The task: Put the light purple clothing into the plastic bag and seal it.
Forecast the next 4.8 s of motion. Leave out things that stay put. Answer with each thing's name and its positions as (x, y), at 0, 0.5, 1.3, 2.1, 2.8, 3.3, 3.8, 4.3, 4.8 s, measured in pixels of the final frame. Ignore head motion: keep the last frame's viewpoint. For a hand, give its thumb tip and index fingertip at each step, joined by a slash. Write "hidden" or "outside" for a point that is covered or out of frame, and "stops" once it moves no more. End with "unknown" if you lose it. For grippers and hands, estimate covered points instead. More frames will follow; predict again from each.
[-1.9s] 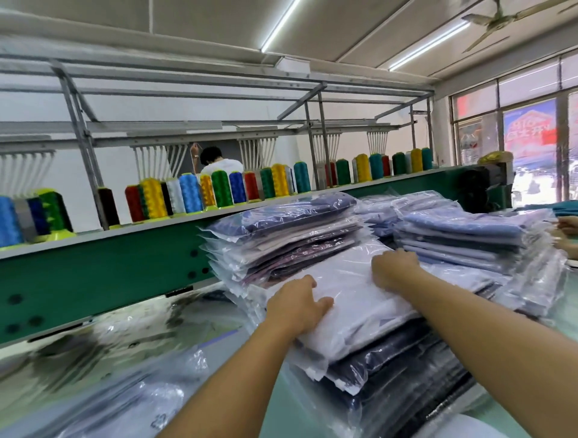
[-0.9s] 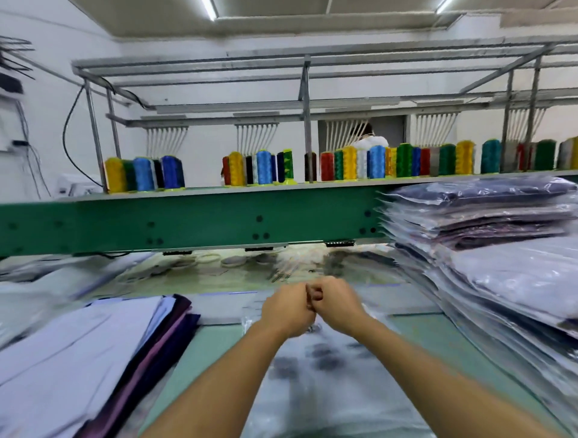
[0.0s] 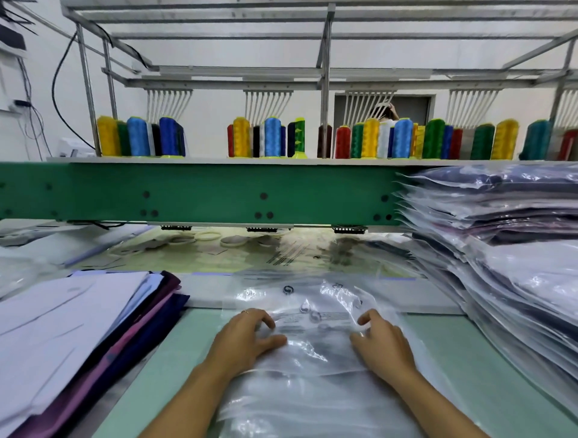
clear plastic zip bag: (312, 339) (287, 332) (298, 334) (320, 343) (316, 345) (307, 347) (307, 347) (313, 352) (317, 355)
left hand: (288, 337)/(272, 327) (340, 352)/(333, 336) (325, 330)/(317, 331) (247, 310)/(244, 309) (273, 315)/(261, 327) (253, 314)/(265, 315) (245, 320)/(269, 291) (272, 346)/(275, 330) (305, 359)/(283, 347)
right hand: (354, 332)/(359, 323) (349, 333)/(345, 323) (347, 321)/(351, 319) (395, 316)/(404, 317) (359, 315)/(370, 319) (377, 338)/(336, 319) (389, 339)/(352, 282) (352, 346)/(351, 341) (351, 342)/(357, 347)

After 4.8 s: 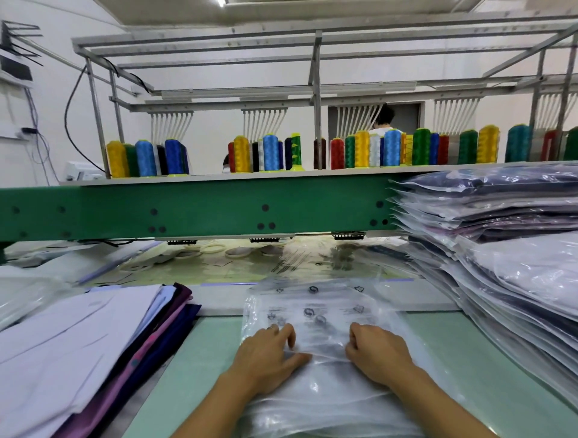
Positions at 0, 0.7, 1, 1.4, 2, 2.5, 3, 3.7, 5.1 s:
light purple folded shirt: (63, 348) outside outside outside (28, 378) (55, 368) (121, 341) (350, 294) (382, 314)
clear plastic zip bag: (321, 352) (302, 336) (302, 336) (302, 336) (302, 336) (302, 336) (302, 336) (313, 352) (313, 320)
left hand: (310, 356)/(289, 347) (113, 355)/(101, 330) (80, 347)/(69, 336) (93, 358)/(71, 348) (92, 317)/(79, 328) (60, 357)/(42, 347) (154, 306)/(163, 290) (292, 366)/(295, 342) (299, 287)/(289, 302)
right hand: (352, 339)/(357, 343) (170, 335)/(161, 336) (129, 341)/(120, 341) (114, 341)/(100, 349) (119, 332)/(113, 329) (136, 346)/(157, 284) (150, 266)/(145, 286) (346, 278)/(343, 274) (383, 312)/(391, 311)

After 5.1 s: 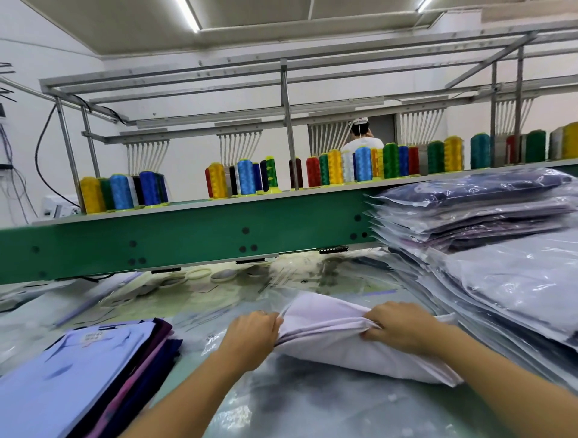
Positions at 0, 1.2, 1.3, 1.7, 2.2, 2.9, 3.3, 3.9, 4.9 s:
light purple folded shirt: (357, 339) (314, 336) (310, 331) (296, 322) (289, 337) (294, 358) (297, 357) (303, 359) (307, 359)
clear plastic zip bag: (294, 348) (300, 324) (297, 319) (294, 317) (291, 333) (295, 359) (295, 358) (303, 360) (307, 361)
left hand: (279, 314)/(270, 330) (272, 296)/(289, 272) (246, 305)/(262, 270) (252, 357)/(268, 302) (231, 349)/(237, 323) (240, 409)/(230, 403) (215, 431)/(201, 433) (272, 319)/(275, 309) (267, 326)/(259, 306)
right hand: (362, 333)/(370, 331) (309, 290)/(304, 304) (310, 297)/(310, 308) (295, 294)/(300, 288) (292, 330)/(313, 304) (354, 390)/(349, 406) (351, 399)/(331, 383) (318, 311)/(318, 300) (335, 320)/(336, 294)

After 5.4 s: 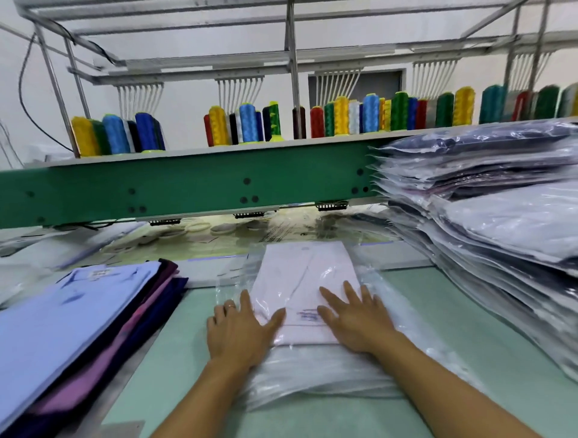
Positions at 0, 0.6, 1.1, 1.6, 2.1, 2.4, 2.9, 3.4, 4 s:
light purple folded shirt: (305, 294) (314, 293) (317, 291) (299, 281) (295, 279) (295, 278) (294, 276) (297, 275) (287, 277)
clear plastic zip bag: (305, 298) (312, 298) (314, 296) (296, 285) (290, 282) (289, 280) (291, 278) (295, 276) (283, 277)
left hand: (281, 309)/(242, 288) (253, 307)/(255, 291) (265, 300)/(255, 296) (215, 285)/(211, 290) (202, 293)/(199, 292) (197, 301)/(192, 301) (196, 277)/(209, 300) (290, 281)/(290, 284) (262, 297)/(247, 275)
right hand: (321, 307)/(325, 286) (288, 308)/(283, 296) (263, 311)/(266, 308) (314, 299)/(327, 300) (341, 288)/(345, 291) (346, 277)/(351, 282) (344, 272)/(352, 278) (328, 283)/(342, 288) (317, 278)/(318, 295)

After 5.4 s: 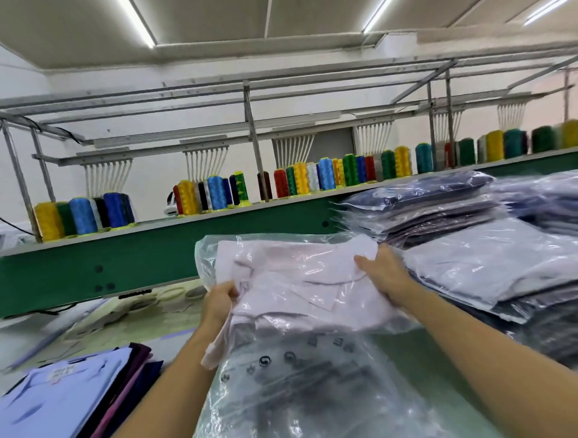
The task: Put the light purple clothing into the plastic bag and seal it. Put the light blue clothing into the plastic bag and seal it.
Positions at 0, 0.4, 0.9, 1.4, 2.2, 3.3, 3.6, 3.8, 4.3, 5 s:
light purple folded shirt: (303, 287) (395, 267) (491, 252) (509, 255) (505, 265) (430, 267) stops
clear plastic zip bag: (300, 287) (393, 267) (491, 252) (509, 255) (506, 265) (428, 267) stops
clear plastic zip bag: (307, 388) (307, 388) (307, 388) (307, 388) (307, 388) (307, 388) (302, 396) (286, 390) (276, 366) (262, 376)
left hand: (240, 289)/(238, 294) (318, 257)/(294, 234) (416, 245)/(388, 226) (459, 245)/(436, 205) (485, 249)/(450, 248) (273, 306)/(273, 306) (265, 405)/(241, 385) (269, 402)/(226, 379) (242, 379)/(221, 365) (278, 369)/(284, 350)
right hand: (356, 256)/(371, 254) (464, 216)/(470, 213) (555, 210)/(544, 194) (530, 223)/(529, 206) (499, 246)/(496, 232) (293, 300)/(295, 302) (265, 386)/(267, 384) (273, 387)/(274, 384) (304, 357)/(313, 346) (310, 345)/(313, 340)

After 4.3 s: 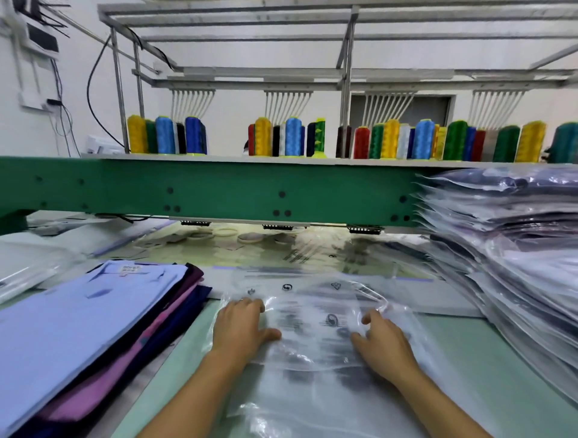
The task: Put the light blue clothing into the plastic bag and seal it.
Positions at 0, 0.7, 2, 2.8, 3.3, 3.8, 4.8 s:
clear plastic zip bag: (316, 330) (300, 334) (324, 347) (326, 349) (319, 350) (320, 352) (325, 357)
left hand: (283, 331)/(264, 310) (326, 334)/(335, 317) (260, 316)/(264, 319) (274, 329)/(261, 330) (266, 311)/(270, 312) (246, 326)/(276, 302) (281, 333)/(279, 335)
right hand: (351, 331)/(363, 323) (363, 321)/(367, 317) (387, 325)/(393, 315) (395, 319)/(390, 318) (338, 329)/(337, 325) (386, 341)/(360, 297) (342, 335)/(340, 323)

